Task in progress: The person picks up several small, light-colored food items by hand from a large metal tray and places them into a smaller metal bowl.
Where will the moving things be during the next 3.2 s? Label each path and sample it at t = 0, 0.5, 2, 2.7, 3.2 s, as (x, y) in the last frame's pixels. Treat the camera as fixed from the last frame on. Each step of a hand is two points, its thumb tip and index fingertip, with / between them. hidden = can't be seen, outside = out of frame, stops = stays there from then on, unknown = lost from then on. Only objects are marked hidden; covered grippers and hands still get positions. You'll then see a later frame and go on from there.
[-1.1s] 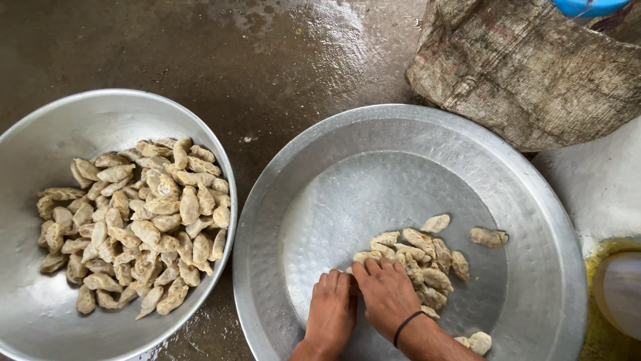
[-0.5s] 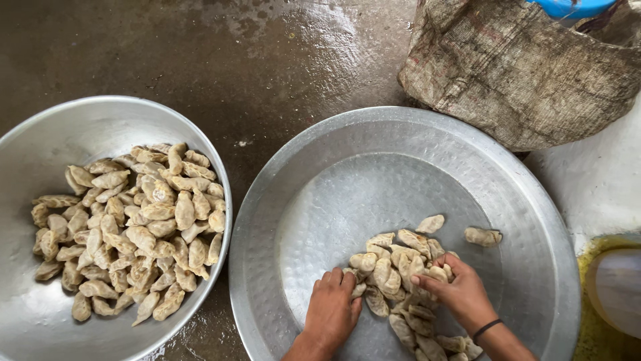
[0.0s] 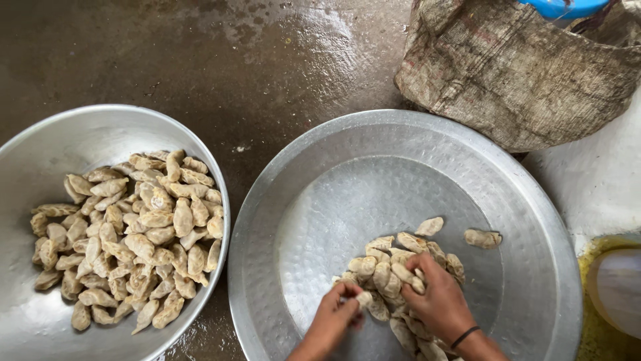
handful of pale dumplings: (359, 297) (365, 281) outside (98, 290) hidden
handful of pale dumplings: (412, 278) (381, 285) (122, 223) (116, 226) hidden
left hand: (361, 298)/(364, 292) (365, 297)/(365, 269) (12, 336)/outside (72, 283)/(83, 264) (93, 284)/(71, 275)
right hand: (403, 285)/(410, 268) (379, 297)/(377, 268) (100, 217)/(108, 199) (113, 226)/(118, 193) (226, 223)/(223, 215)

